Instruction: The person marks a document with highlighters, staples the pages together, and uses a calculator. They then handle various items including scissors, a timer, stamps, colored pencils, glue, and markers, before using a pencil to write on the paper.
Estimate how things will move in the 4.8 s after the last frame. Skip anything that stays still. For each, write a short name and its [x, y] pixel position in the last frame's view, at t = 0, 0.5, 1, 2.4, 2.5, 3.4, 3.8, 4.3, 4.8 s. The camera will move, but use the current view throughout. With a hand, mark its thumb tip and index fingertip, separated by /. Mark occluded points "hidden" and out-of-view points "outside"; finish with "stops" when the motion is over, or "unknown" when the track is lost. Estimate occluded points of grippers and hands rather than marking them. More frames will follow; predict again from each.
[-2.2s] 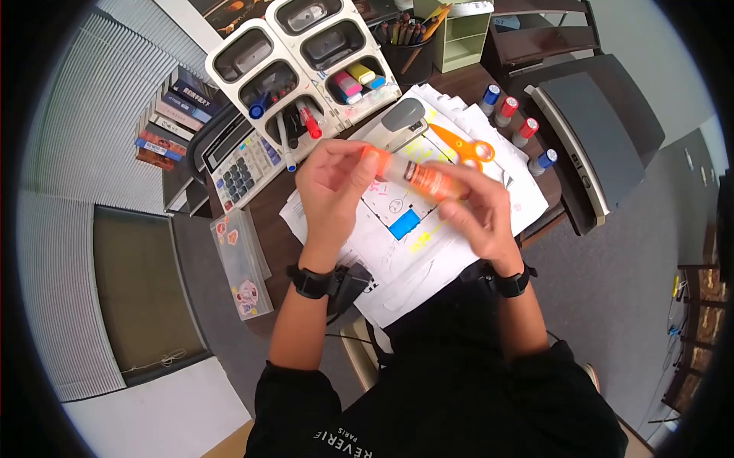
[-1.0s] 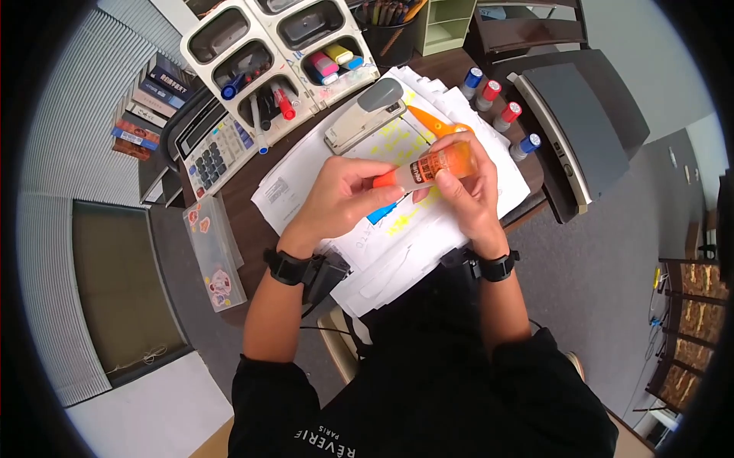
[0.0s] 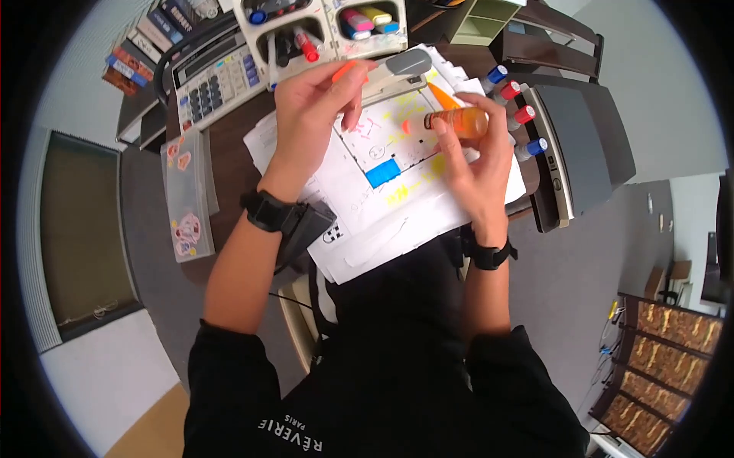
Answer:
orange glue bottle: [448, 124] [389, 108] [407, 103] [470, 136] [468, 136] [439, 137] [434, 137] [435, 149] [423, 152]
orange glue cap: [346, 74] hidden hidden [417, 134] [418, 133] [391, 132] [388, 129] [384, 142] [379, 143]
left hand: [354, 67]/[374, 69] [340, 60]/[362, 76] [341, 59]/[361, 78] [417, 147]/[425, 121] [419, 149]/[425, 126] [396, 143]/[410, 127] [394, 141]/[409, 123] [429, 157]/[426, 135] [431, 177]/[423, 144]
right hand: [439, 123]/[462, 98] [383, 127]/[375, 81] [399, 124]/[393, 78] [464, 136]/[490, 110] [456, 139]/[486, 110] [427, 154]/[461, 122] [426, 154]/[459, 120] [435, 165]/[449, 138] [425, 174]/[437, 137]

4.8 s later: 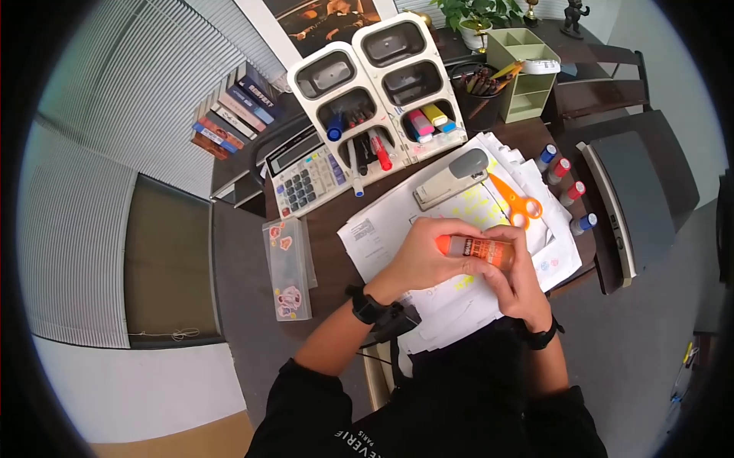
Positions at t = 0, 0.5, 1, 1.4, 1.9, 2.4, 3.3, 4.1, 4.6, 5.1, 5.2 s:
orange glue bottle: [479, 250] [478, 252] [470, 254] [493, 241] [490, 236] [485, 240] [486, 236] [482, 238] [479, 242] [474, 238] [464, 231]
orange glue cap: [444, 244] [442, 244] [434, 247] [451, 238] [456, 216] [453, 218] [452, 214] [453, 216] [454, 220] [442, 209] [435, 200]
left hand: [485, 272]/[480, 241] [481, 265]/[475, 242] [474, 263]/[471, 249] [478, 241]/[474, 217] [459, 223]/[457, 205] [449, 227]/[448, 209] [452, 211]/[453, 183] [451, 224]/[454, 199] [463, 235]/[467, 214] [448, 216]/[462, 210] [436, 206]/[456, 198]
right hand: [481, 269]/[491, 234] [479, 271]/[490, 238] [473, 277]/[486, 243] [501, 254]/[503, 229] [487, 257]/[497, 226] [479, 260]/[490, 232] [480, 260]/[491, 231] [480, 264]/[484, 234] [474, 266]/[487, 239] [499, 255]/[494, 230] [495, 258]/[494, 225]

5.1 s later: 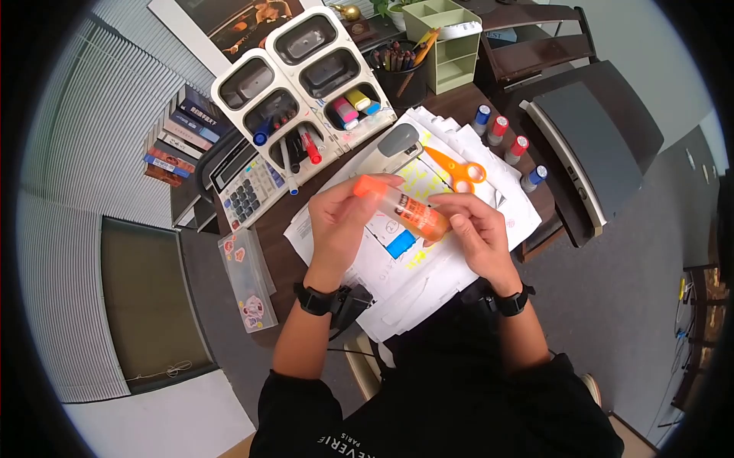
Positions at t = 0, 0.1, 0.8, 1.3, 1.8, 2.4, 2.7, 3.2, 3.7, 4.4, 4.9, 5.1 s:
orange glue bottle: [409, 212] [397, 207] [402, 209] [364, 205] [360, 207] [362, 209] [370, 212] [406, 209] [407, 209] [401, 205] [380, 196] [385, 196]
orange glue cap: [368, 189] [359, 182] [378, 178] [346, 165] [350, 168] [361, 170] [374, 174] [398, 209] [401, 202] [402, 200] [383, 187] [386, 186]
orange scissors: [456, 171] [456, 171] [456, 171] [456, 171] [466, 179] [420, 223] [418, 211] [425, 207] [416, 212] [428, 212] [509, 256] [468, 226]
left hand: [373, 194]/[391, 186] [359, 187]/[383, 176] [383, 196]/[380, 157] [339, 180]/[346, 157] [340, 181]/[353, 155] [339, 174]/[370, 152] [359, 182]/[387, 168] [404, 229]/[402, 195] [397, 224]/[395, 190] [398, 216]/[399, 186] [389, 203]/[386, 171] [394, 206]/[390, 174]
right hand: [441, 225]/[432, 201] [436, 229]/[430, 196] [421, 248]/[418, 213] [461, 201]/[460, 182] [472, 202]/[468, 176] [409, 249]/[412, 214] [413, 240]/[412, 202] [427, 225]/[419, 189] [423, 237]/[418, 194] [429, 228]/[420, 196] [463, 259]/[477, 231] [433, 228]/[452, 201]

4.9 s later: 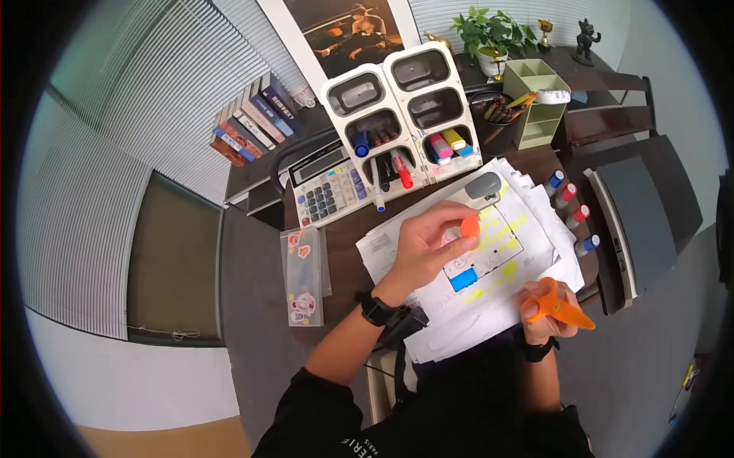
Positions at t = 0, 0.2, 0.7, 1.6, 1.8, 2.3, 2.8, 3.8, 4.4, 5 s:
orange glue bottle: [466, 234] [469, 235] [464, 237] [449, 177] [437, 157] [424, 134] [525, 160] hidden hidden [539, 131]
orange glue cap: [470, 227] [471, 226] [462, 219] [412, 190] [405, 185] [402, 151] [508, 171] hidden hidden [556, 134]
orange scissors: [557, 308] [530, 276] [496, 258] [494, 259] [496, 259] [496, 263] [494, 264] [490, 269] [490, 265] [490, 261]
left hand: [472, 242]/[476, 213] [475, 245]/[478, 216] [466, 240]/[464, 213] [412, 203]/[413, 186] [406, 197]/[402, 184] [416, 163]/[402, 151] [519, 189]/[534, 167] [557, 165]/[558, 161] [555, 145]/[554, 143] [577, 126]/[575, 117]
right hand: [520, 303]/[537, 281] [501, 272]/[523, 252] [480, 274]/[492, 245] [485, 276]/[495, 248] [487, 274]/[500, 251] [494, 282]/[501, 256] [497, 285]/[502, 262] [494, 289]/[497, 274] [495, 288]/[497, 271] [492, 285]/[494, 262]

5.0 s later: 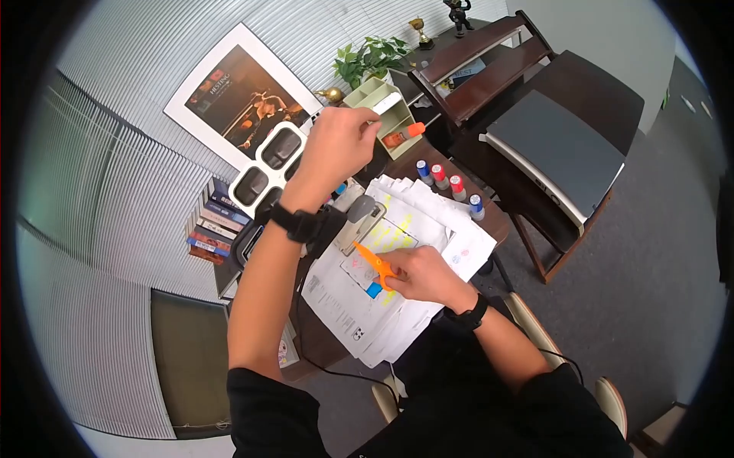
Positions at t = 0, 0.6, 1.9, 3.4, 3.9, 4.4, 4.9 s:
orange scissors: [377, 264] [393, 237] [390, 255] [387, 261] [389, 259] [363, 243] [383, 228]
left hand: [377, 127]/[375, 120] [356, 253]/[356, 247] [356, 257]/[359, 246] [343, 255]/[346, 249] [346, 254]/[349, 247] [332, 248]/[335, 241] [332, 244]/[335, 231]
right hand: [388, 282]/[380, 263] [395, 253]/[387, 234] [382, 274]/[369, 246] [384, 279]/[367, 254] [387, 274]/[370, 250] [385, 258]/[369, 238] [388, 265]/[380, 264]

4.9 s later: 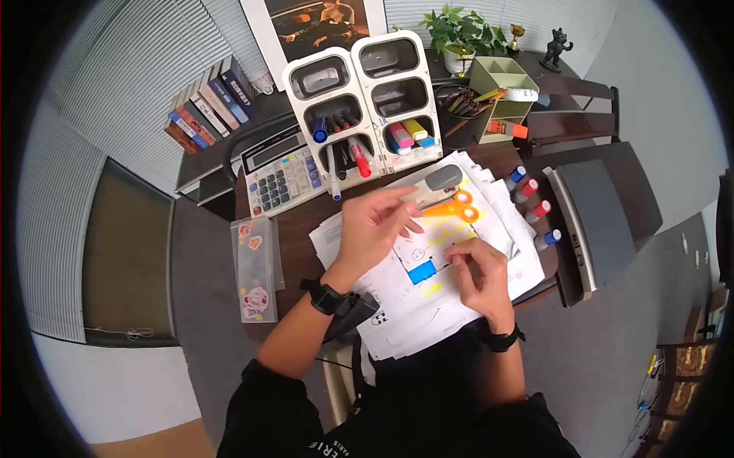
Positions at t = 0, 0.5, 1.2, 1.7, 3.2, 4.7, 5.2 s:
left hand: [410, 206]/[416, 190] [322, 171]/[320, 162] [375, 193]/[371, 165] [366, 170]/[362, 151] [418, 209]/[419, 196] [328, 161]/[326, 171] [329, 162]/[318, 179]

